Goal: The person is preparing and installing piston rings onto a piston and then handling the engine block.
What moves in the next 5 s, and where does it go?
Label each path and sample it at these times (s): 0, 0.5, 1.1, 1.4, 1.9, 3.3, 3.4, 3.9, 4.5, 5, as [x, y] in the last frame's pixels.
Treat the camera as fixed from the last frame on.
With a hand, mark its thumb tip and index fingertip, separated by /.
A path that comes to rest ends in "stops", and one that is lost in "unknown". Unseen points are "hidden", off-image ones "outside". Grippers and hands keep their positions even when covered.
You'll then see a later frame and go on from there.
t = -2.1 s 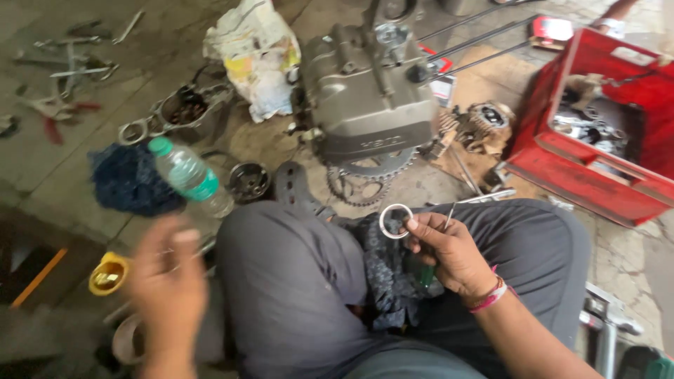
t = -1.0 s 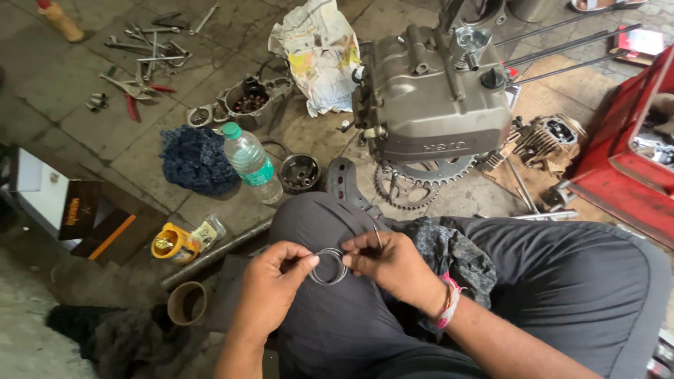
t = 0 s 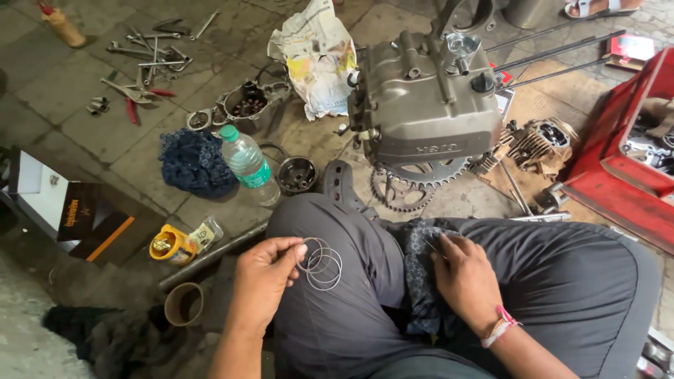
green-handled screwdriver: [438, 252] [462, 265] stops
dark copper-toned expander ring: [310, 255] [319, 254] [319, 224] [306, 229] stops
bright silver piston ring: hidden hidden [315, 272] [309, 267] [314, 281] [611, 298] [622, 297] [637, 275] stops
dark grey piston ring: hidden hidden hidden hidden hidden [590, 297] [591, 298] [591, 308] [606, 317] [606, 317]
left hand: [303, 249]/[305, 244] [307, 248]/[309, 248] [304, 260]/[306, 259] [298, 257]/[299, 259] [303, 271]/[302, 274] [552, 282]/[546, 286] [548, 285]/[542, 286] [561, 298]/[547, 297] [440, 309]/[436, 263] [416, 277]/[418, 274]
right hand: [436, 254]/[441, 235] [321, 250]/[317, 226] [329, 218]/[333, 216] [330, 216]/[336, 210] [344, 261]/[350, 253] [606, 300]/[596, 297] [615, 299]/[605, 298] [640, 274]/[631, 272] [466, 297]/[458, 254] [441, 279]/[438, 271]

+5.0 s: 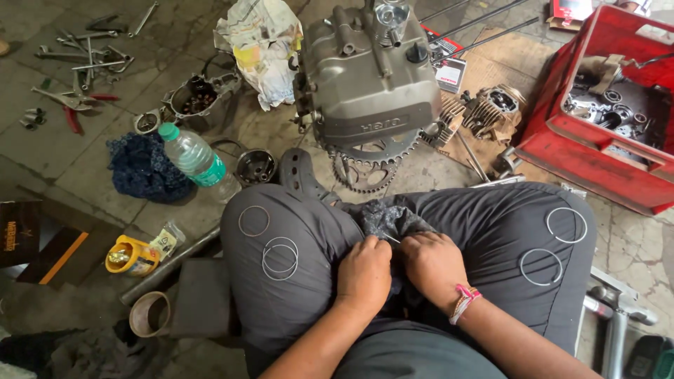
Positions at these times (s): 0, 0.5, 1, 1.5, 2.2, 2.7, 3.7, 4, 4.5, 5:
dark copper-toned expander ring: [253, 221] [253, 221] [253, 221] [253, 221] [267, 218] [377, 246] [407, 258] stops
left hand: [383, 257]/[384, 254] [381, 280]/[367, 240] [345, 217]/[379, 204] [245, 218]/[216, 204] [255, 216]/[250, 221] [354, 258]/[358, 253] [386, 260]/[395, 252] [386, 260]/[396, 253] [386, 261]/[395, 256] [391, 263]/[399, 246]
right hand: [408, 257]/[405, 249] [391, 265]/[384, 253] [385, 298]/[376, 222] [398, 255]/[396, 234] [398, 271]/[392, 254] [395, 254]/[387, 248] [420, 272]/[414, 265] stops

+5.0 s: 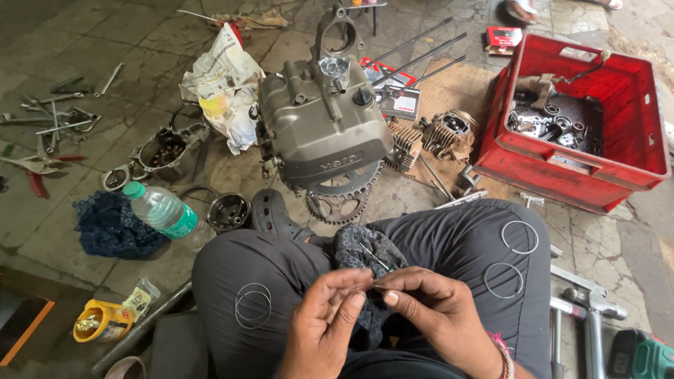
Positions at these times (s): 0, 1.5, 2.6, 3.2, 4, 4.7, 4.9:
silver piston: [334, 72] [359, 257] [386, 313] [401, 311] stops
dark copper-toned expander ring: [376, 287] [408, 285] [390, 310] [408, 311] [411, 302] stops
left hand: [358, 296]/[364, 278] [335, 235]/[357, 229] [354, 262]/[404, 300] [403, 327]/[409, 311] [411, 335]/[402, 294] [408, 329]/[402, 289] [408, 330]/[402, 290]
right hand: [392, 299]/[385, 293] [428, 287]/[422, 278] [406, 334]/[403, 316] [428, 315]/[420, 301] [437, 314]/[431, 304] [437, 313]/[434, 305] [437, 314]/[436, 307]

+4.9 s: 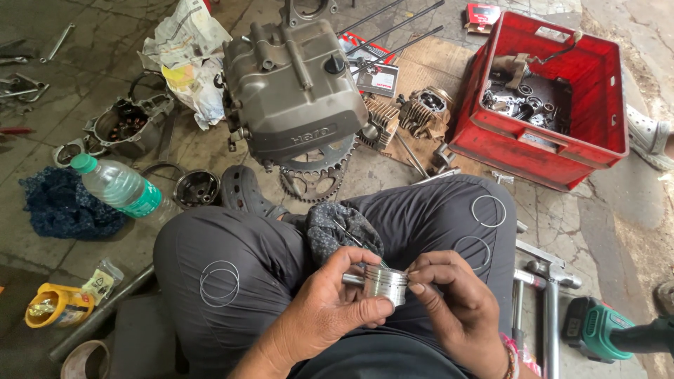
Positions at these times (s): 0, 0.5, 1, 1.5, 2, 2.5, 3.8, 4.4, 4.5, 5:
silver piston: [384, 284] [381, 283] [381, 274] [388, 257] [397, 260] [399, 263] [397, 261] [379, 258] [377, 258] [372, 276]
left hand: [386, 303]/[381, 265] [385, 308]/[378, 265] [387, 299]/[372, 259] [401, 287]/[376, 245] [394, 275]/[380, 248] [383, 265]/[377, 261] [387, 276]/[378, 261] [380, 273]/[382, 245] [383, 274]/[379, 248] [382, 301]/[361, 255]
right hand: [414, 288]/[414, 281] [408, 294]/[409, 285] [411, 282]/[403, 273] [406, 265]/[403, 248] [412, 266]/[412, 249] [410, 268]/[409, 252] [409, 269]/[411, 245] [398, 272]/[400, 234] [396, 275]/[395, 242] [388, 285]/[386, 255]

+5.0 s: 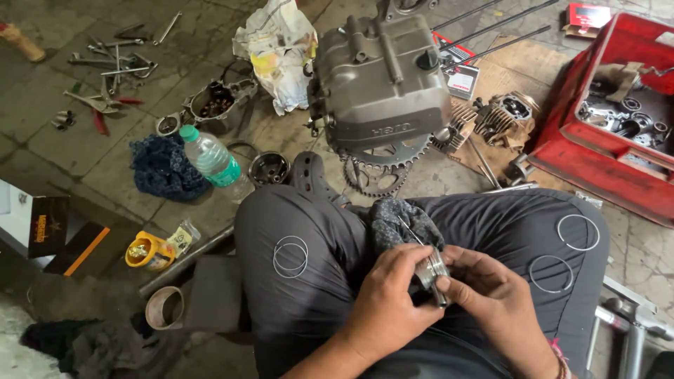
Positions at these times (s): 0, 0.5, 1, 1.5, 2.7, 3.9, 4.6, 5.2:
silver piston: [432, 272] [417, 262] [383, 273] [244, 237] [332, 234] [340, 237] [342, 239] [348, 245]
thin steel rail ring: [291, 253] [291, 253] [291, 253] [290, 252] [332, 226] [343, 229] [347, 229] [351, 229]
left hand: [442, 299]/[427, 248] [436, 291]/[413, 242] [404, 295]/[380, 248] [245, 236]/[239, 221] [351, 252]/[327, 213] [360, 252]/[341, 214] [343, 241]/[349, 225] [325, 233]/[356, 234]
right hand: [447, 284]/[447, 254] [440, 277]/[434, 240] [423, 273]/[411, 234] [304, 256]/[307, 244] [365, 244]/[362, 227] [372, 253]/[367, 239] [371, 257]/[368, 244] [374, 256]/[375, 244]

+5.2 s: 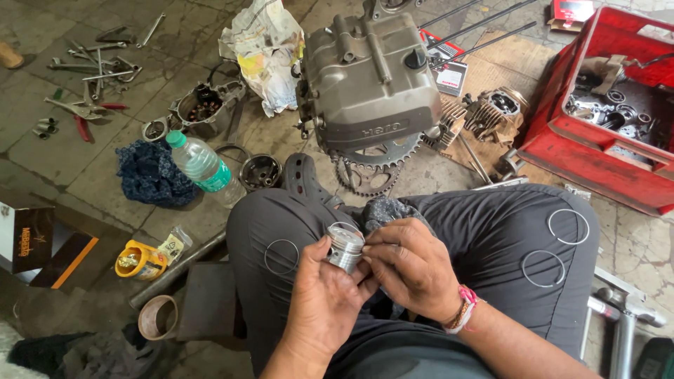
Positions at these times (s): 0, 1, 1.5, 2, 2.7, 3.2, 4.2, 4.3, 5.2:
silver piston: [343, 251] [350, 251] [369, 275] [372, 271] [371, 267] [364, 262] [366, 263] [365, 263] [342, 281]
left hand: [319, 240]/[351, 239] [326, 249]/[367, 236] [385, 304]/[378, 243] [379, 288]/[367, 246] [380, 283]/[366, 243] [382, 281]/[361, 236] [354, 254]/[362, 245] [355, 254]/[361, 244] [366, 288]/[327, 251]
right hand: [369, 260]/[370, 248] [386, 265]/[374, 251] [406, 250]/[371, 255] [385, 281]/[383, 258] [388, 276]/[391, 267] [383, 281]/[387, 273] [386, 278]/[379, 258] [383, 279]/[377, 258] [392, 248]/[380, 239]

